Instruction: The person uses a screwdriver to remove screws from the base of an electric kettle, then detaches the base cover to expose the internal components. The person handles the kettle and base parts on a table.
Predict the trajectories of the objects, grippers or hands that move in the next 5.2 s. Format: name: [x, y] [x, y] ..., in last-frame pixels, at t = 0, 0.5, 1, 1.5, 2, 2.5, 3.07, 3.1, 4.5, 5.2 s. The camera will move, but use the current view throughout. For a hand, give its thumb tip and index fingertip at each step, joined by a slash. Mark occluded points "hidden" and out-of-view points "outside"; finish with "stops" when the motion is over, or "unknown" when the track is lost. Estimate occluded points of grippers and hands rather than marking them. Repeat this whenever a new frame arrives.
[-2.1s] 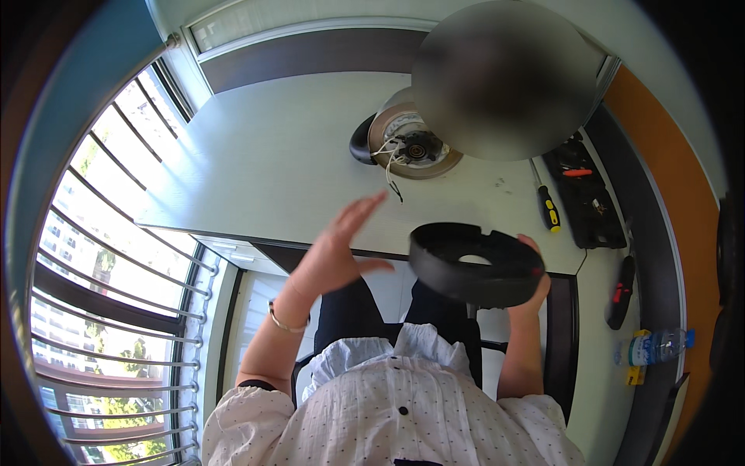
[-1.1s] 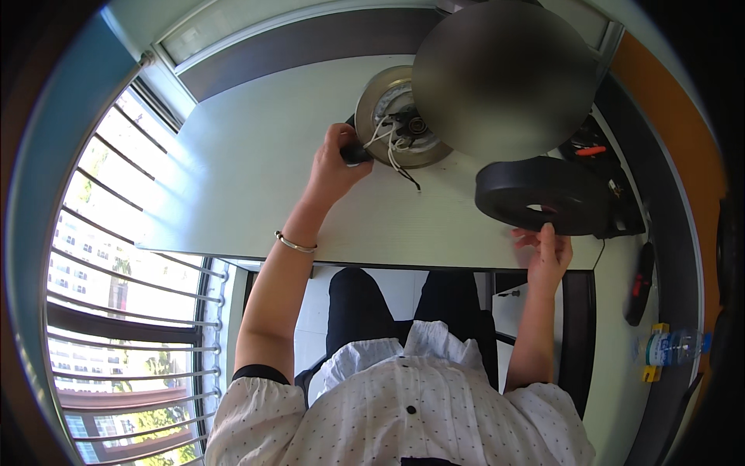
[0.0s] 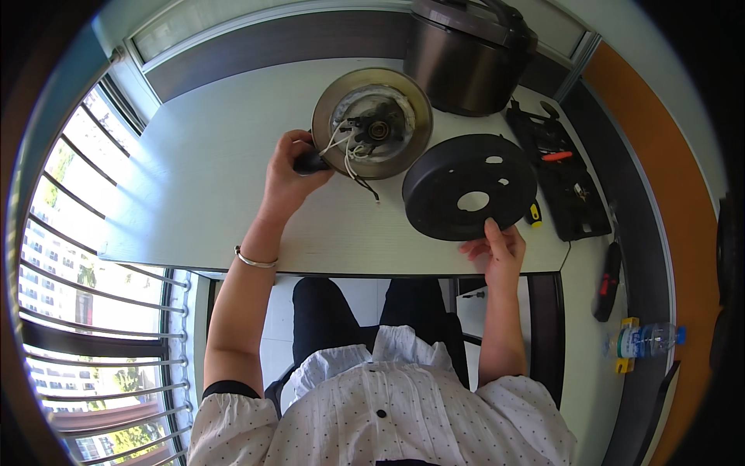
round black kettle base cover: [469, 188] [465, 189] [480, 179] [486, 181] [482, 190] [482, 200] [466, 184] [465, 184] [446, 194] [461, 233]
left hand: [330, 171]/[313, 138] [330, 172]/[313, 138] [329, 171]/[310, 139] [325, 170]/[309, 139] [327, 174]/[312, 141] [332, 176]/[313, 139] [336, 177]/[322, 143] [336, 177]/[322, 143] [323, 216]/[312, 176] [380, 272]/[372, 211]
right hand: [490, 220]/[481, 219] [487, 220]/[479, 221] [500, 214]/[488, 218] [500, 227]/[523, 223] [501, 237]/[527, 234] [504, 242]/[527, 239] [484, 230]/[476, 229] [483, 229]/[473, 230] [475, 230]/[458, 235] [490, 254]/[506, 235]

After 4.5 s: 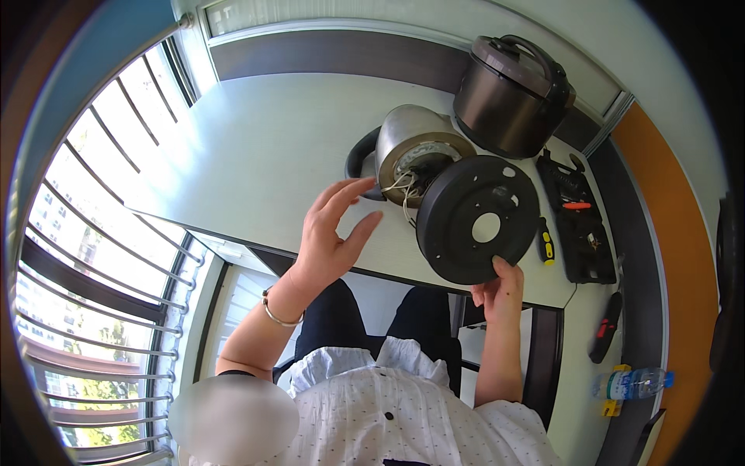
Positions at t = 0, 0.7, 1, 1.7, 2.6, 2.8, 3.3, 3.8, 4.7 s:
round black kettle base cover: [478, 220] [485, 257] [489, 253] [474, 239] [480, 241] stops
left hand: [375, 216]/[374, 179] [411, 277]/[417, 221] [358, 214]/[362, 175] [362, 182]/[357, 167] [354, 184]/[344, 172] [354, 186]/[342, 174] [358, 187]/[345, 176] [358, 192]/[345, 181] [363, 200]/[350, 183]
right hand: [497, 256]/[482, 259] [507, 280]/[523, 265] [518, 280]/[528, 269] [509, 274]/[505, 257] [428, 205]/[432, 187] [420, 208]/[419, 193] [396, 191]/[398, 183] [382, 188]/[385, 181] [398, 203]/[393, 188]

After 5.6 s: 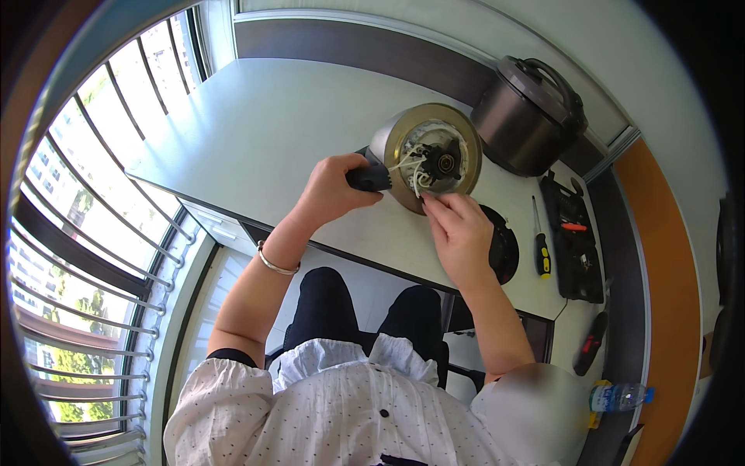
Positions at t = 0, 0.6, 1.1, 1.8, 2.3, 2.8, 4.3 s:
stainless steel electric kettle: [427, 156] [421, 157] [422, 164] [416, 161] [425, 171] stops
left hand: [378, 197]/[367, 179] [381, 187]/[361, 184] [376, 184]/[356, 184] [369, 177]/[354, 164] [374, 185]/[363, 162] [375, 191]/[360, 164] [380, 182]/[363, 158]
right hand: [427, 211]/[424, 195] [400, 206]/[397, 192] [409, 211]/[422, 205] [401, 206]/[426, 195] [408, 212]/[472, 170] [407, 215]/[469, 172] [480, 291]/[488, 280]

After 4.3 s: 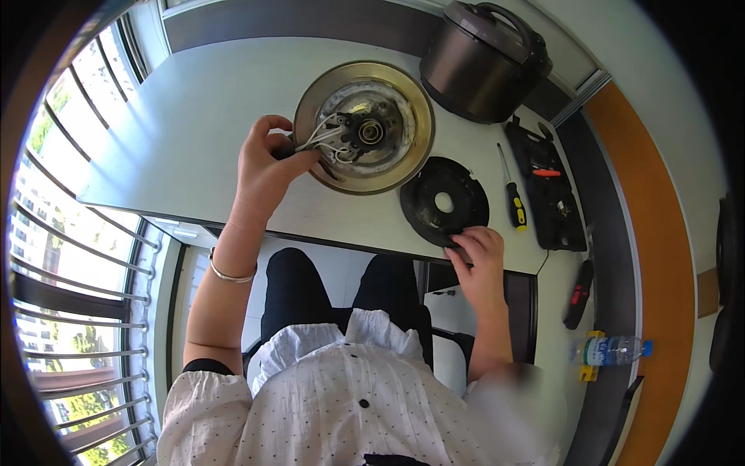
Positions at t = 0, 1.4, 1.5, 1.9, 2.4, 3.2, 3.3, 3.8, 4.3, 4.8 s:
round black kettle base cover: [443, 202] [455, 164] [432, 152] [410, 144] [406, 143] [410, 139] [409, 142] [389, 146] [393, 154] [398, 149]
left hand: [313, 152]/[293, 128] [323, 159]/[301, 133] [323, 160]/[301, 133] [327, 163]/[305, 134] [327, 165]/[305, 133] [328, 177]/[319, 134] [327, 178]/[319, 135] [342, 181]/[312, 141] [344, 187]/[316, 145] [342, 196]/[319, 144]
right hand: [449, 254]/[456, 241] [511, 186]/[492, 162] [491, 171]/[470, 152] [468, 147]/[454, 138] [441, 141]/[444, 137] [439, 142]/[452, 137] [437, 143]/[453, 137] [422, 147]/[446, 127] [433, 140]/[456, 115] [443, 128]/[450, 99]

